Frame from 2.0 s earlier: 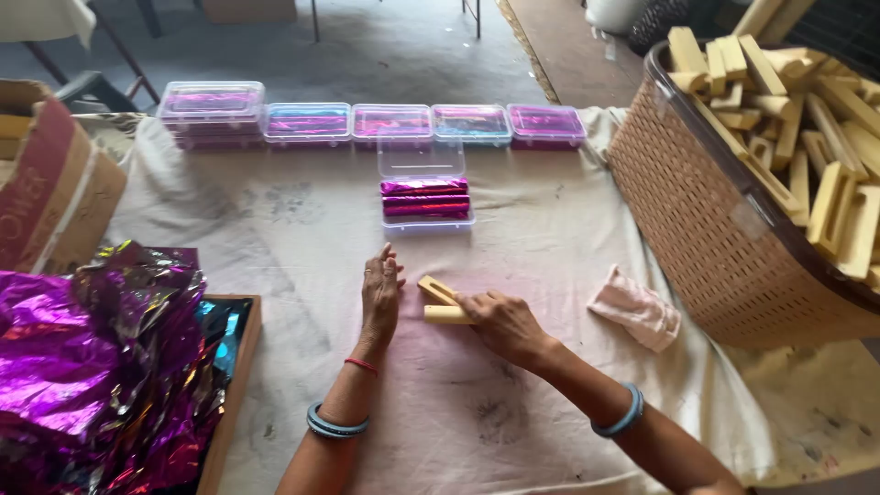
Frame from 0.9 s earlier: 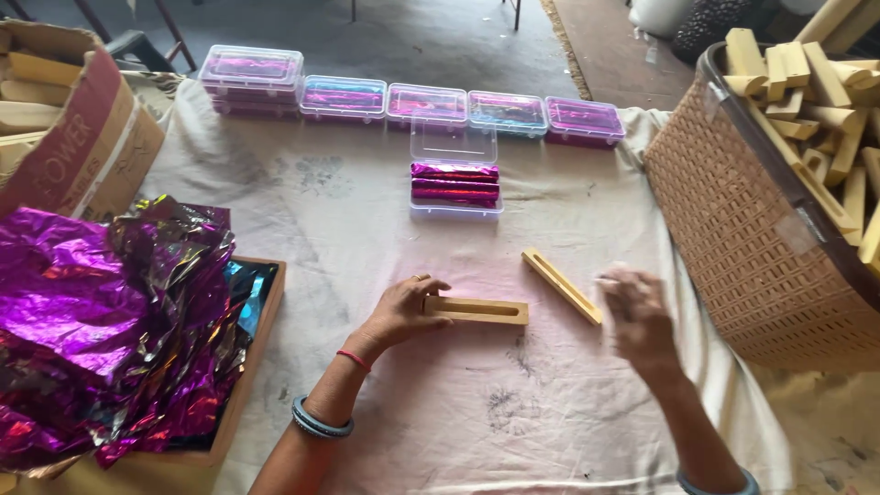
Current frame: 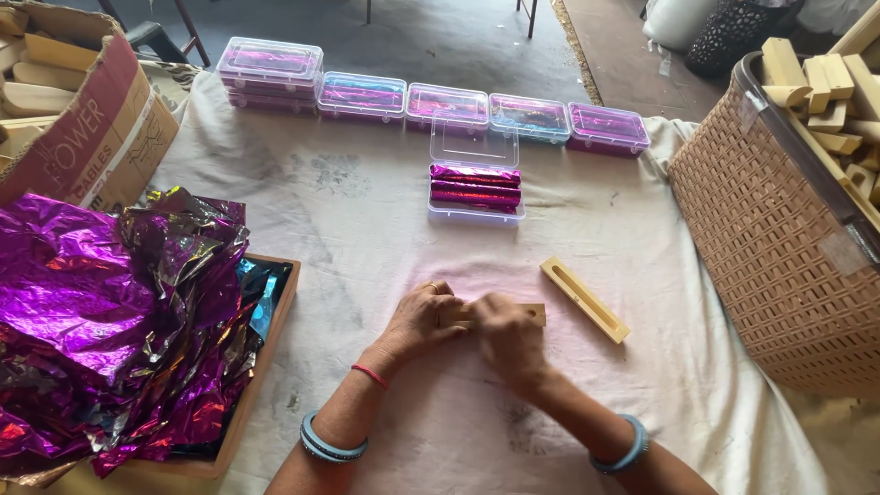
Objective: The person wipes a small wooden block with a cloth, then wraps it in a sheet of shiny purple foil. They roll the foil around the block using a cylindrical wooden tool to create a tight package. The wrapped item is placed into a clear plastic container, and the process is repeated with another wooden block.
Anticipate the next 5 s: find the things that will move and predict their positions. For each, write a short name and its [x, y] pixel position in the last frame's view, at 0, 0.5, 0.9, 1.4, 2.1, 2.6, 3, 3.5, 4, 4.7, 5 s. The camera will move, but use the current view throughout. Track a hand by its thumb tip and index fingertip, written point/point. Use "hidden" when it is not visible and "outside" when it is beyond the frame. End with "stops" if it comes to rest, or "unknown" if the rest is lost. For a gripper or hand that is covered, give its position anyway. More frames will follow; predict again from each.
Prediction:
slotted wooden block: [481, 315] [524, 307] [494, 301] [499, 294] [497, 292] [471, 274] [503, 294] [491, 272] [453, 252] [443, 277] [443, 277]
slotted wooden block: [584, 300] [584, 300] [584, 300] [584, 300] [584, 300] [584, 300] [584, 300] [584, 300] [584, 300] [505, 317] [490, 308]
pale pink wiping cloth: [469, 305] [478, 305] [509, 310] [544, 317] [502, 306] [466, 296] [548, 268] [479, 305] [609, 311] [527, 356] [504, 323]
left hand: [462, 332]/[461, 303] [471, 325]/[472, 304] [483, 315]/[476, 287] [475, 309]/[466, 283] [445, 282]/[465, 306] [449, 289]/[460, 304] [471, 305]/[487, 304] [446, 287]/[465, 321] [428, 274]/[426, 261] [451, 289]/[446, 258] [468, 299]/[477, 275]
right hand: [485, 311]/[482, 308] [478, 315]/[481, 312] [512, 300]/[514, 295] [530, 285]/[533, 278] [458, 319]/[446, 297] [464, 319]/[451, 295] [542, 268]/[540, 249] [469, 329]/[457, 308] [590, 274]/[587, 263] [478, 324]/[480, 315] [496, 308]/[508, 282]

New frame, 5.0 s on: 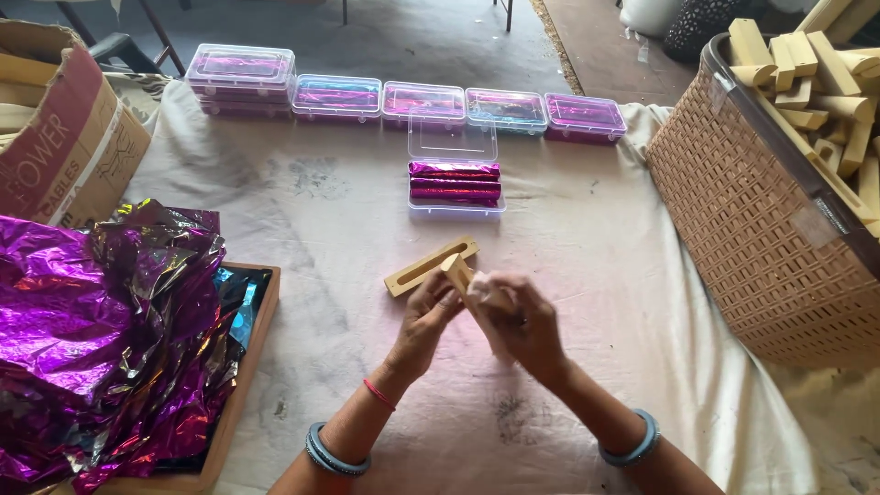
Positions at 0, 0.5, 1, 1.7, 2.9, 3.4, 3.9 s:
slotted wooden block: [470, 296] [472, 302] [497, 296] [438, 288] [413, 342] [391, 298] [430, 346]
pale pink wiping cloth: [492, 313] [499, 347] [502, 344] [481, 384] hidden [411, 301] [483, 284]
left hand: [458, 293]/[466, 268] [483, 314]/[488, 280] [480, 309]/[488, 289] [395, 267]/[409, 255] [426, 277]/[452, 258] [410, 274]/[435, 248] [432, 280]/[464, 280]
right hand: [486, 300]/[496, 274] [490, 304]/[484, 290] [482, 312]/[484, 295] [449, 344]/[442, 330] [433, 273]/[427, 245] [424, 325]/[408, 296] [491, 263]/[488, 246]

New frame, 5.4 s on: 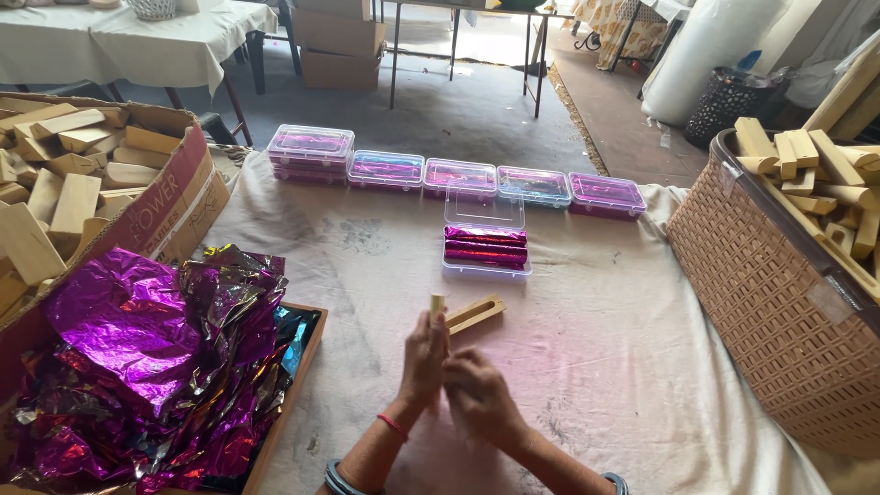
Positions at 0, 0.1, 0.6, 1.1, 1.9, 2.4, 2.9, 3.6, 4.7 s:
slotted wooden block: [439, 330] [425, 340] [469, 386] [446, 325] [422, 333] [475, 381] [484, 323] [427, 327] [449, 308]
pale pink wiping cloth: [457, 415] [465, 438] [481, 331] [454, 417] [449, 413] [483, 332] [467, 348] [450, 403] [457, 415]
left hand: [437, 318]/[448, 321] [417, 306]/[434, 320] [467, 331]/[492, 330] [429, 305]/[456, 299] [402, 300]/[409, 279] [471, 340]/[488, 317] [468, 333]/[491, 309] [406, 307]/[425, 299] [433, 307]/[476, 306]
right hand: [455, 379]/[443, 372] [442, 400]/[431, 389] [484, 338]/[480, 307] [445, 379]/[440, 343] [444, 390]/[430, 359] [484, 343]/[485, 307] [470, 360]/[466, 324] [442, 381]/[429, 354] [437, 384]/[425, 354]

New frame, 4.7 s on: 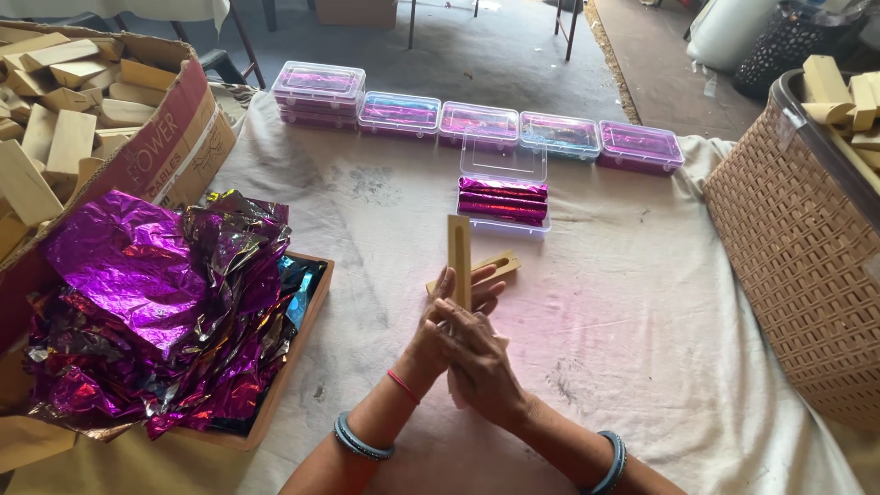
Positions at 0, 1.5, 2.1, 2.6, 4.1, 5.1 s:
slotted wooden block: [481, 271] [481, 271] [481, 271] [481, 271] [485, 298] [462, 312]
slotted wooden block: [459, 269] [490, 278] [458, 273] [403, 258] [402, 276] [402, 276]
pale pink wiping cloth: [465, 377] [503, 311] [473, 368] [543, 298] [486, 347] [507, 341]
left hand: [443, 268]/[488, 268] [485, 296]/[485, 269] [449, 274]/[451, 251] [402, 268]/[388, 238] [465, 315]/[465, 300] [474, 322]/[467, 296]
right hand: [445, 346]/[433, 315] [506, 288]/[503, 264] [463, 336]/[453, 320] [550, 272]/[543, 262] [478, 308]/[476, 304] [496, 300]/[503, 302]

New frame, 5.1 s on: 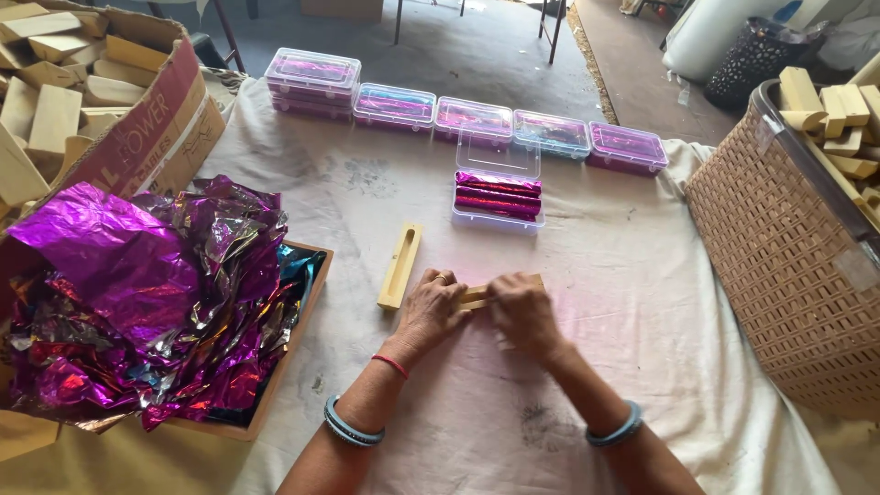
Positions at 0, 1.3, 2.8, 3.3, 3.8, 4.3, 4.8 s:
slotted wooden block: [484, 294] [481, 275] [485, 328] [487, 348] [458, 293] [487, 359] [496, 322]
pale pink wiping cloth: [500, 334] [473, 344] [491, 286] [502, 269] [497, 364] [498, 298] [538, 309]
left hand: [468, 314]/[462, 290] [454, 274]/[475, 270] [473, 287]/[473, 258] [467, 313]/[500, 309] [432, 262]/[443, 238] [487, 307]/[508, 322] [489, 297]/[497, 322]
right hand: [490, 294]/[497, 296] [472, 303]/[471, 280] [492, 310]/[485, 287] [496, 291]/[489, 266] [442, 356]/[434, 322] [499, 292]/[493, 269] [563, 256]/[548, 265]

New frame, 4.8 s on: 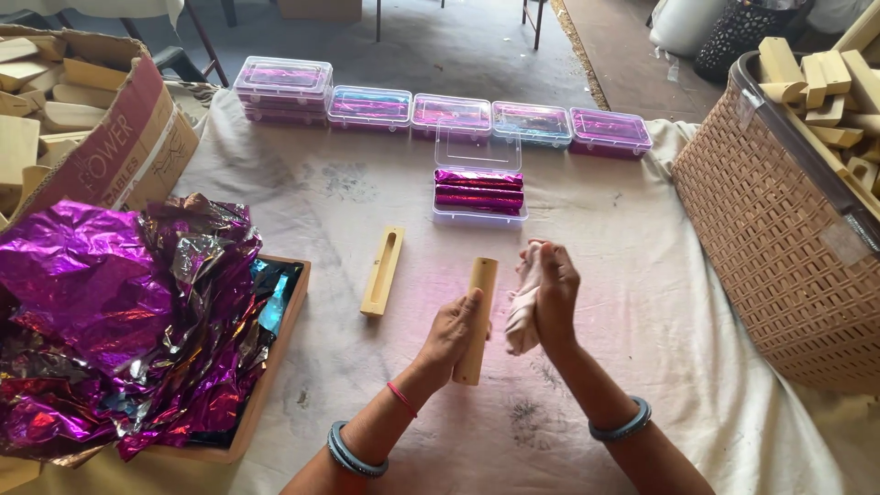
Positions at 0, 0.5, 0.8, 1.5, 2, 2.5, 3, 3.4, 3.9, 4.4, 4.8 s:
slotted wooden block: [476, 320] [446, 285] [475, 324] [446, 299] [470, 284] [445, 285] [470, 328] [469, 329] [461, 352] [475, 297] [470, 297]
pale pink wiping cloth: [524, 302] [448, 387] [482, 340] [484, 322] [493, 343] [476, 383] [501, 340] [468, 304] [466, 300] [517, 286] [503, 299]
left hand: [475, 293]/[486, 318] [425, 274]/[449, 291] [467, 290]/[495, 299] [434, 269]/[458, 279] [470, 289]/[472, 260] [441, 273]/[446, 245] [470, 300]/[462, 268] [451, 285]/[453, 268] [450, 281]/[453, 272] [455, 327]/[443, 295] [470, 313]/[462, 286]
right hand: [546, 247]/[532, 257] [430, 353]/[421, 316] [479, 288]/[483, 261] [480, 293]/[485, 276] [483, 283]/[480, 279] [446, 338]/[440, 329] [483, 298]/[480, 288] [461, 321]/[466, 296] [470, 315]/[467, 295] [511, 274]/[517, 258] [507, 294]/[493, 291]

